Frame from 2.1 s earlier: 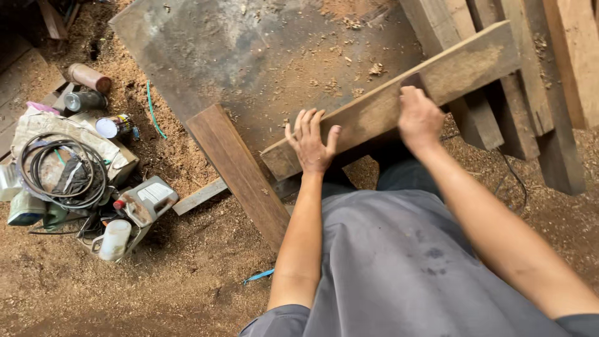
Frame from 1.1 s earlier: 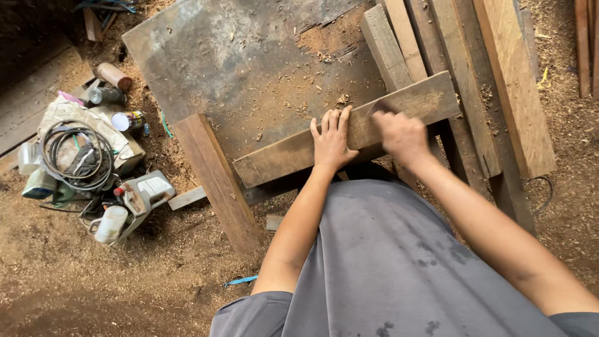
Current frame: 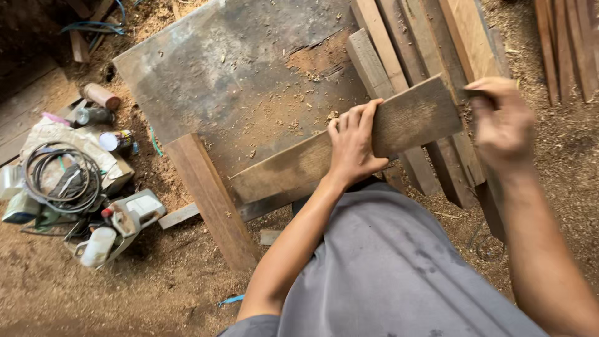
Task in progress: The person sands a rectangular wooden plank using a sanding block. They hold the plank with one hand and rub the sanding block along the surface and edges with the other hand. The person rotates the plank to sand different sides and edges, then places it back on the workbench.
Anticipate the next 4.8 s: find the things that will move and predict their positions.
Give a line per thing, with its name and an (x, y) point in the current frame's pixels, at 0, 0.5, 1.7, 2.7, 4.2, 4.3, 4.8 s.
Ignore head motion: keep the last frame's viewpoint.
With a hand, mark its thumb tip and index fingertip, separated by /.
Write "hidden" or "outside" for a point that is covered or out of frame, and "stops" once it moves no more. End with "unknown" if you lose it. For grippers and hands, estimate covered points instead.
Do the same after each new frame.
wide brown wooden plank: (382, 129) (337, 169) (316, 200) (296, 204) (314, 210) (316, 210) (326, 217)
folded dark sandpaper piece: (475, 95) (403, 190) (368, 197) (367, 273) (396, 270) (403, 233) (418, 196)
left hand: (384, 160)/(375, 102) (355, 208)/(298, 136) (360, 227)/(273, 166) (347, 229)/(250, 171) (355, 236)/(272, 173) (354, 232)/(271, 175) (365, 242)/(286, 182)
right hand: (476, 97)/(476, 96) (410, 232)/(409, 222) (400, 217)/(394, 212) (370, 271)/(359, 268) (395, 258)/(392, 263) (407, 214)/(398, 213) (399, 185)/(388, 179)

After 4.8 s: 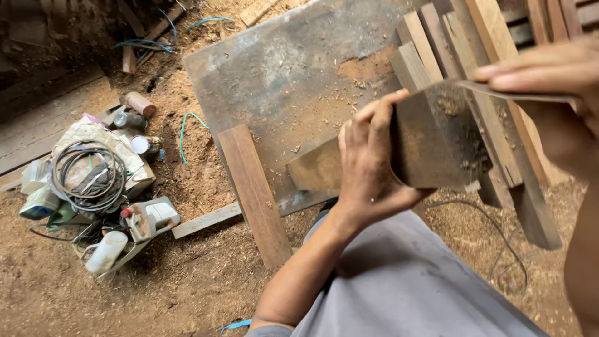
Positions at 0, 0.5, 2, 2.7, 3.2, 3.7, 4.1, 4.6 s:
wide brown wooden plank: (414, 142) (417, 142) (445, 110) (439, 118) (435, 134) (419, 167) (404, 195) (433, 156)
folded dark sandpaper piece: (515, 95) (459, 119) (517, 128) (480, 115) (448, 91) (448, 133) (414, 137) (437, 96)
left hand: (441, 177)/(390, 98) (441, 177)/(397, 92) (456, 145)/(428, 65) (471, 163)/(416, 75) (468, 150)/(411, 75) (457, 165)/(403, 96) (444, 183)/(413, 119) (460, 185)/(383, 107)
right hand: (493, 94)/(488, 83) (521, 111)/(501, 112) (519, 130)/(513, 126) (475, 142)/(463, 131) (455, 116)/(445, 113) (456, 179)/(437, 155) (439, 203)/(384, 174) (483, 140)/(431, 116)

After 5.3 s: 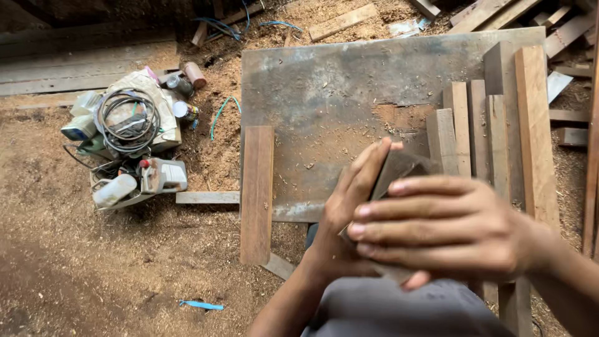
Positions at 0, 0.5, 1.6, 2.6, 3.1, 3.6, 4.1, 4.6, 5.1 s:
wide brown wooden plank: (398, 168) (383, 194) (323, 242) (343, 231) (330, 227) (337, 214) (342, 224) (344, 217) (342, 215)
folded dark sandpaper piece: (388, 229) (439, 183) (323, 264) (381, 229) hidden hidden hidden hidden hidden
left hand: (418, 255)/(377, 147) (414, 226)/(387, 136) (368, 265)/(335, 173) (368, 277)/(336, 179) (361, 264)/(326, 176) (373, 250)/(337, 163) (369, 262)/(339, 167) (365, 258)/(341, 166) (374, 262)/(339, 166)
right hand: (403, 278)/(374, 245) (421, 223)/(411, 159) (307, 323)/(315, 240) (323, 262)/(367, 219) (304, 285)/(346, 249) (317, 264)/(360, 247) (329, 238)/(367, 232) (319, 259)/(347, 264) (316, 253)/(360, 231)

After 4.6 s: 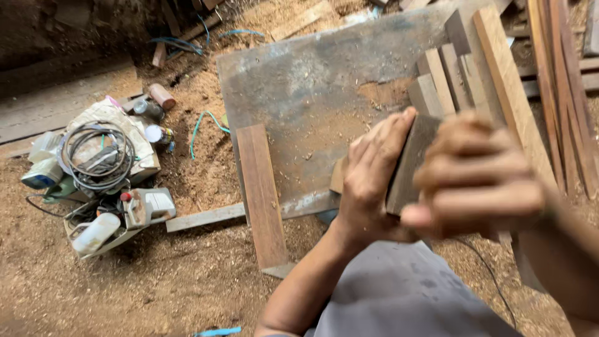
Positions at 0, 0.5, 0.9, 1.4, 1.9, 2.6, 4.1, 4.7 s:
wide brown wooden plank: (408, 167) (405, 166) (405, 162) (413, 170) (417, 153) (416, 155) (406, 186) (408, 171)
folded dark sandpaper piece: hidden hidden hidden hidden hidden hidden (448, 199) (460, 171)
left hand: (437, 200)/(397, 118) (445, 204)/(395, 118) (444, 202)/(397, 120) (446, 210)/(400, 124) (438, 196)/(401, 123) (448, 208)/(404, 118) (446, 201)/(400, 118) (447, 199)/(401, 114)
right hand: (404, 205)/(428, 205) (402, 197)/(435, 169) (414, 219)/(441, 205) (418, 179)/(440, 172) (405, 230)/(424, 213) (413, 240)/(427, 218) (424, 239)/(426, 170) (430, 254)/(443, 186)

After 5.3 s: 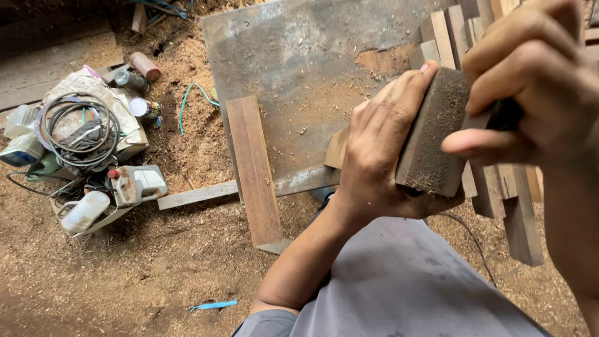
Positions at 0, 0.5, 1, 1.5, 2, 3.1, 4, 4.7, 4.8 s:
wide brown wooden plank: (432, 136) (441, 129) (431, 138) (435, 134) (422, 156) (436, 127) (418, 159) (417, 151) (438, 131)
left hand: (455, 178)/(413, 87) (459, 176)/(418, 85) (458, 193)/(413, 88) (457, 191)/(413, 92) (456, 192)/(418, 95) (464, 187)/(425, 86) (456, 181)/(423, 91) (458, 177)/(422, 92) (456, 173)/(424, 95)
right hand: (445, 171)/(475, 109) (432, 268)/(444, 203) (446, 190)/(465, 130) (421, 277)/(444, 216) (434, 217)/(463, 150) (425, 261)/(449, 200) (437, 198)/(467, 143) (433, 230)/(457, 178) (424, 268)/(449, 214)

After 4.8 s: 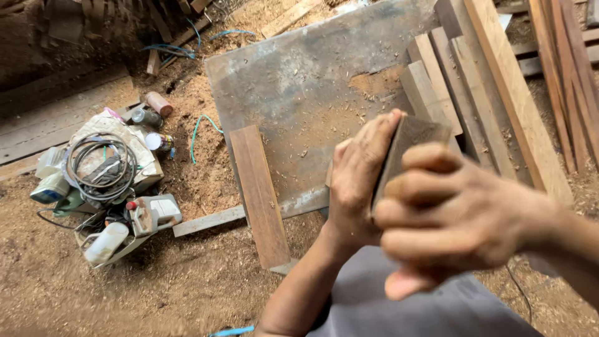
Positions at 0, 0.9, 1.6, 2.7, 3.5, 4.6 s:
wide brown wooden plank: (401, 148) (393, 147) (389, 170) (408, 124) (397, 167) (412, 120)
left hand: (424, 185)/(382, 118) (426, 192)/(383, 114) (436, 197)/(380, 112) (424, 182)/(383, 112) (436, 199)/(385, 116) (429, 194)/(390, 116)
right hand: (393, 279)/(417, 226) (398, 268)/(410, 212) (408, 228)/(416, 159) (402, 289)/(420, 222) (407, 224)/(424, 157) (389, 273)/(407, 200)

